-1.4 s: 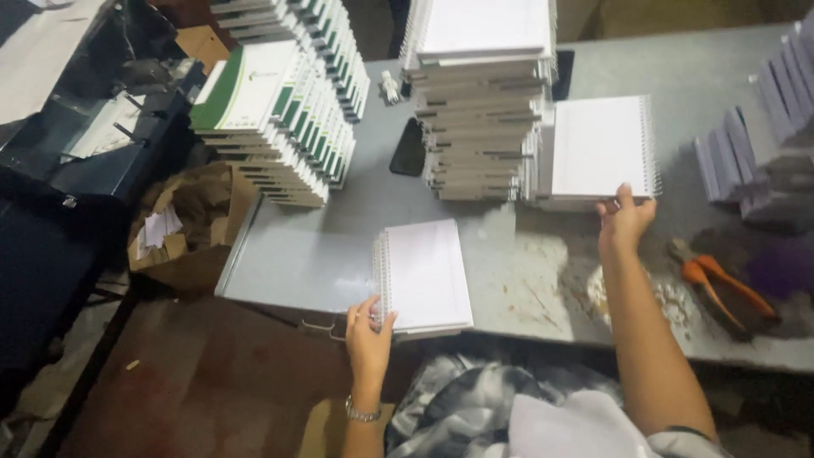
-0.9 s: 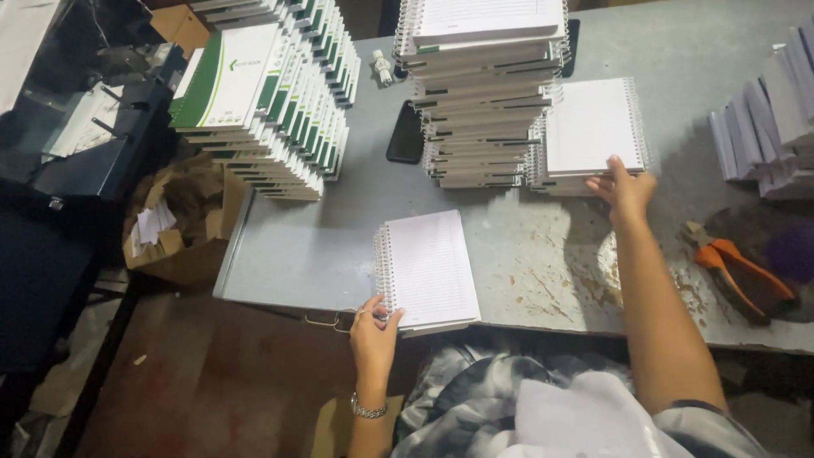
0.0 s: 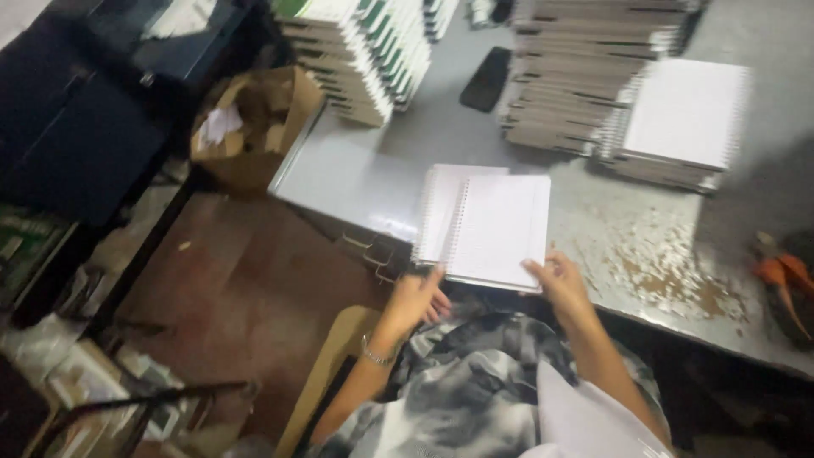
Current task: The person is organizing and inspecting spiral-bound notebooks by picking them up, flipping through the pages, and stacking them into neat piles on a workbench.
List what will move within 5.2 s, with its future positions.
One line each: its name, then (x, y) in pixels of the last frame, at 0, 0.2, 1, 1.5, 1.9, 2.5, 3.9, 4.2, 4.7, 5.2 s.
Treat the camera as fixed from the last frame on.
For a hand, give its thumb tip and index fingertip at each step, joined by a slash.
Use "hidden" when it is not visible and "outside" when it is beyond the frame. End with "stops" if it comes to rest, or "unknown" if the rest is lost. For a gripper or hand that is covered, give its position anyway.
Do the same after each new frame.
white spiral notebook: (500, 230) (512, 251) (671, 220) (684, 102) (677, 112) (679, 113) (672, 116) stops
white spiral notebook: (448, 210) (448, 210) (448, 210) (448, 210) (448, 210) (448, 210) (468, 223) (466, 226) (512, 246) (633, 256)
left hand: (442, 270)/(451, 295) (469, 277)/(467, 280) (443, 239)/(444, 222) (463, 271)/(456, 240) (461, 270)/(457, 238) (462, 272)/(456, 241) (434, 248)/(424, 245) (409, 242)/(412, 247) (477, 271)/(473, 251) (541, 268)/(547, 261)
right hand: (520, 262)/(530, 259) (508, 294)/(523, 283) (695, 279)/(710, 257) (680, 144)/(698, 140) (672, 145)/(684, 158) (676, 157)/(670, 172) (499, 261)/(510, 243) (505, 261)/(507, 240) (568, 294)/(570, 265) (673, 326)/(681, 306)

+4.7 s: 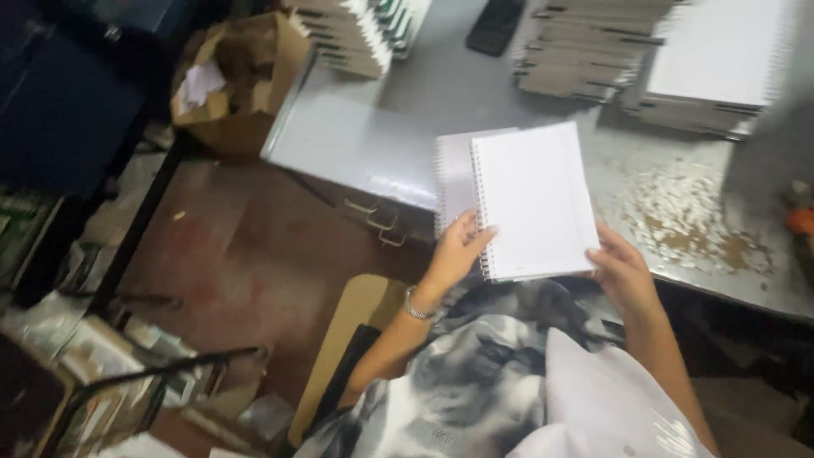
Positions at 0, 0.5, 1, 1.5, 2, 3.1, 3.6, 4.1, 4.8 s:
white spiral notebook: (535, 201) (662, 207) (759, 29) (728, 43) (734, 30) (726, 36) (726, 36) (726, 36) hidden
white spiral notebook: (460, 181) (460, 181) (460, 181) (460, 181) (460, 181) (474, 192) (538, 210) (788, 110) (711, 33)
left hand: (493, 228)/(488, 207) (563, 223)/(568, 214) (500, 238)/(506, 231) (501, 232)/(508, 229) (498, 235)/(506, 232) (453, 220)/(444, 221) (517, 240)/(496, 226) (608, 167)/(594, 139) (620, 134)/(600, 112)
right hand: (588, 248)/(591, 218) (700, 277)/(709, 256) (769, 104)/(777, 87) (737, 97)/(773, 93) (667, 110)/(690, 63) (513, 255)/(506, 263) (572, 273)/(579, 258) (793, 198)/outside (753, 80)/(765, 61)

